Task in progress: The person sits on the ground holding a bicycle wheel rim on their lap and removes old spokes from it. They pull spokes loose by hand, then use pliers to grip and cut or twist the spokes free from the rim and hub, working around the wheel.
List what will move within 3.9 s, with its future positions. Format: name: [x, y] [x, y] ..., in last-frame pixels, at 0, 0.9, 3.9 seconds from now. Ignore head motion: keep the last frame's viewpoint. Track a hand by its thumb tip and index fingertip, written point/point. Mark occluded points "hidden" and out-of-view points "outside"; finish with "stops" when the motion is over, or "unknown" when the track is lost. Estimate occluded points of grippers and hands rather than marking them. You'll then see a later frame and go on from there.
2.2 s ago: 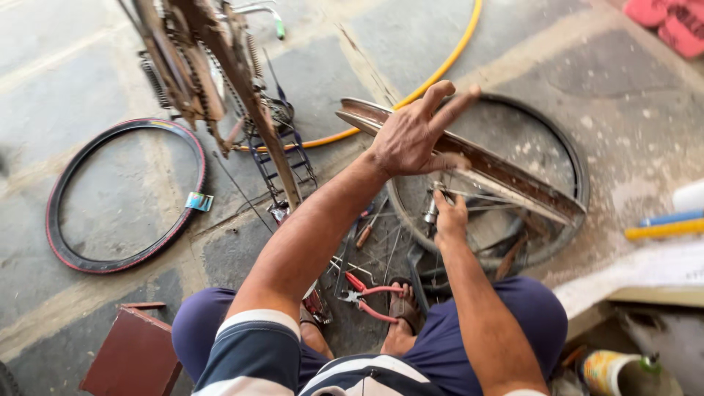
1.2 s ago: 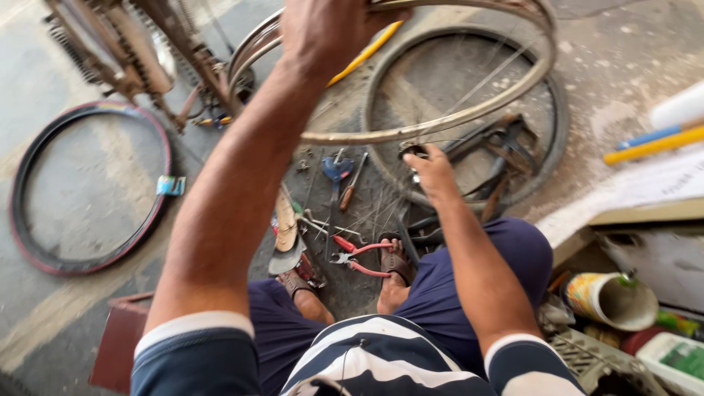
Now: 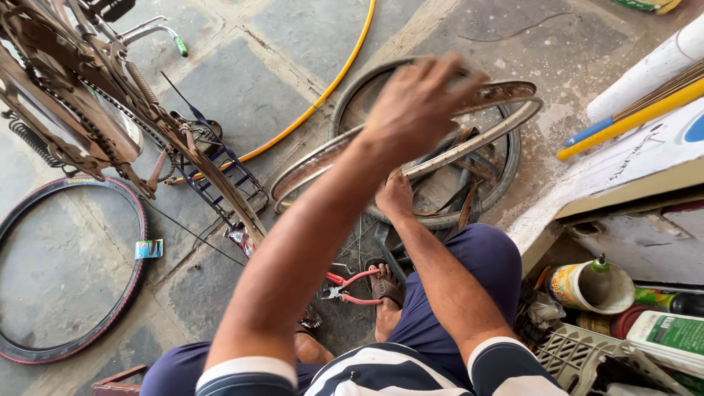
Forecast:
rusty metal wheel rim: [407, 145] [390, 125] [356, 180]
wheel hub with spokes: [400, 163] [412, 152] hidden
left hand: [460, 127]/[483, 72] [336, 118]/[331, 84] [344, 133]/[346, 143]
right hand: [374, 174]/[387, 162] [408, 150]/[427, 142] [343, 331]/[338, 310]

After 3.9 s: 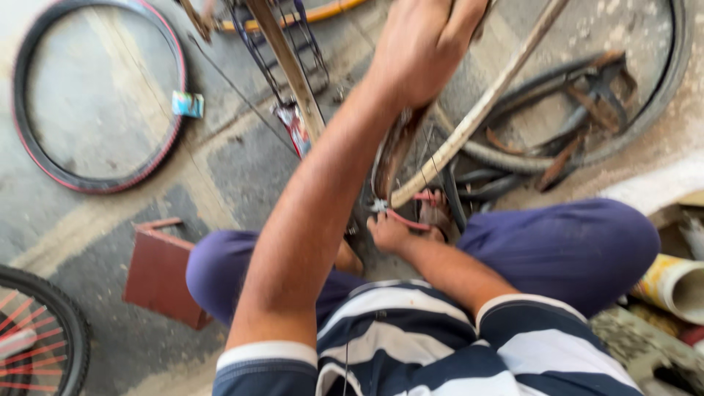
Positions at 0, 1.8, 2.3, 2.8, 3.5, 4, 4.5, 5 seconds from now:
rusty metal wheel rim: [468, 77] [533, 69] [505, 74] [484, 77] outside [524, 13] [541, 32] [539, 19]
red-handled pliers: [401, 211] [601, 220] [441, 267] [376, 230] [396, 237] stops
small round metal spoke wrench: hidden [393, 236] hidden hidden hidden [381, 231] [539, 21] [490, 27]
left hand: outside/[473, 11] [570, 72]/outside unknown
right hand: [367, 243]/[367, 221] [569, 248]/[573, 223] [463, 295]/[457, 270] [372, 234]/[380, 224] [381, 227]/[382, 208] [376, 239]/[368, 224] [488, 34]/[488, 25] [415, 47]/[440, 37]

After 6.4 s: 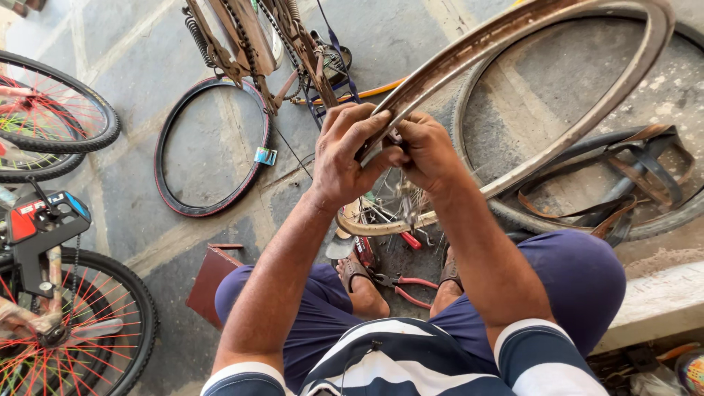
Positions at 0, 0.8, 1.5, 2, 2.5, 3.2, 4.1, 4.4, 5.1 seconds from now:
rusty metal wheel rim: [506, 110] [507, 130] [490, 126] [514, 114] [529, 122] [520, 115] stops
wheel hub with spokes: [407, 204] [410, 209] [404, 201] [414, 216] [417, 214] [414, 213] [422, 213] [420, 212] [411, 214]
small round metal spoke wrench: [394, 136] [428, 140] [416, 137] [407, 136] [412, 142] [419, 136] [423, 135] [426, 133] [426, 140]
left hand: [399, 154]/[384, 113] [430, 164]/[417, 118] [421, 150]/[409, 106] [417, 159]/[399, 110] [419, 165]/[405, 113] [426, 166]/[410, 113] [428, 157]/[414, 107] [427, 160]/[414, 112] [422, 166]/[390, 96]
right hand: [392, 115]/[381, 121] [447, 127]/[426, 124] [416, 144]/[425, 103] [424, 119]/[419, 117] [419, 135]/[422, 102] [437, 118]/[428, 117] [439, 125]/[436, 112] [447, 120]/[429, 121] [435, 133]/[418, 127]

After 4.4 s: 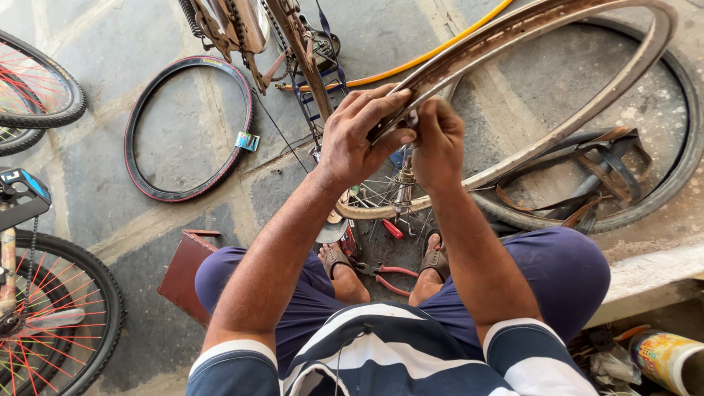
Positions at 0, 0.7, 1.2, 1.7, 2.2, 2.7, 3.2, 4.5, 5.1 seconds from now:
rusty metal wheel rim: [504, 105] [499, 104] [489, 99] [460, 104] [475, 109] [487, 104] [493, 107] [513, 113] [515, 114]
small round metal spoke wrench: [411, 117] [411, 124] [408, 119] [389, 149] [408, 147] [426, 146] [435, 142] hidden hidden
left hand: [414, 139]/[403, 92] [409, 144]/[381, 74] [420, 188]/[414, 171] [453, 179]/[450, 160] [449, 174]/[445, 149] [441, 167]/[445, 159] [444, 160]/[445, 139] [449, 153]/[455, 141] [455, 161]/[461, 142]
right hand: [432, 105]/[415, 105] [421, 117]/[404, 110] [427, 107]/[430, 100] [394, 137]/[403, 127] [412, 144]/[408, 137] [444, 133]/[447, 109] [420, 144]/[422, 119] [457, 130]/[452, 118] [442, 160]/[463, 115]

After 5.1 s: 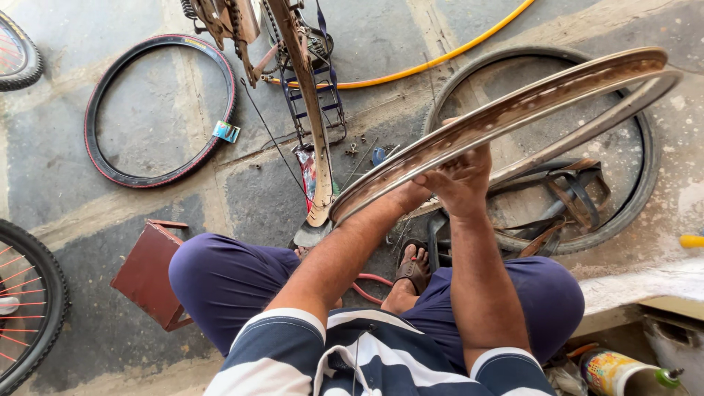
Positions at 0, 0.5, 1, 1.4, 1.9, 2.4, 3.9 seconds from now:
rusty metal wheel rim: [506, 137] [506, 129] [494, 140] [494, 144] [497, 137] stops
left hand: [437, 174]/[444, 156] [441, 175]/[447, 165] [433, 171]/[440, 161] [436, 178]/[453, 167] [435, 172]/[438, 169] [435, 171]/[441, 162] [436, 231]/[444, 218]
right hand: [431, 173]/[457, 132] [475, 132]/[479, 123] [445, 149]/[446, 127] [439, 161]/[448, 127] [475, 139]/[483, 113] [450, 144]/[457, 116] [469, 131]/[468, 113]

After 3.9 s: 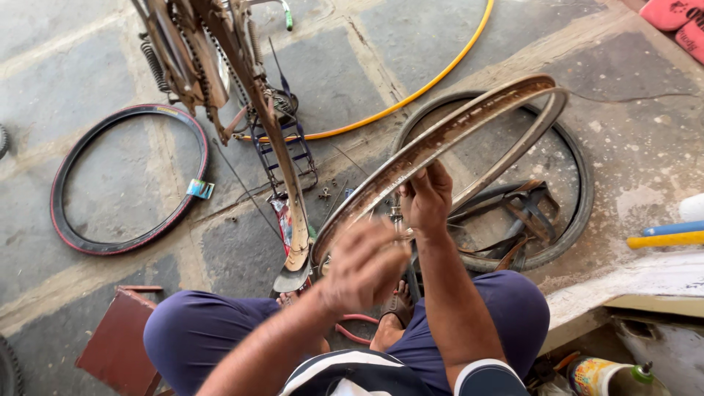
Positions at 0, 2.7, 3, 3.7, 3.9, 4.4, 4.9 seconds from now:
rusty metal wheel rim: [438, 174] [426, 194] [431, 185] [436, 196] [431, 204] [436, 189] [367, 173]
wheel hub with spokes: [396, 215] [388, 232] [389, 232] [394, 236] [394, 231] [421, 213] [450, 195]
left hand: [399, 262]/[402, 249] [428, 163]/[424, 164] unknown
right hand: [417, 170]/[413, 155] [408, 177]/[417, 185] [410, 177]/[410, 183] [407, 186]/[407, 189] [401, 189]/[399, 188] [417, 174]/[414, 179] [522, 176]/[523, 162]

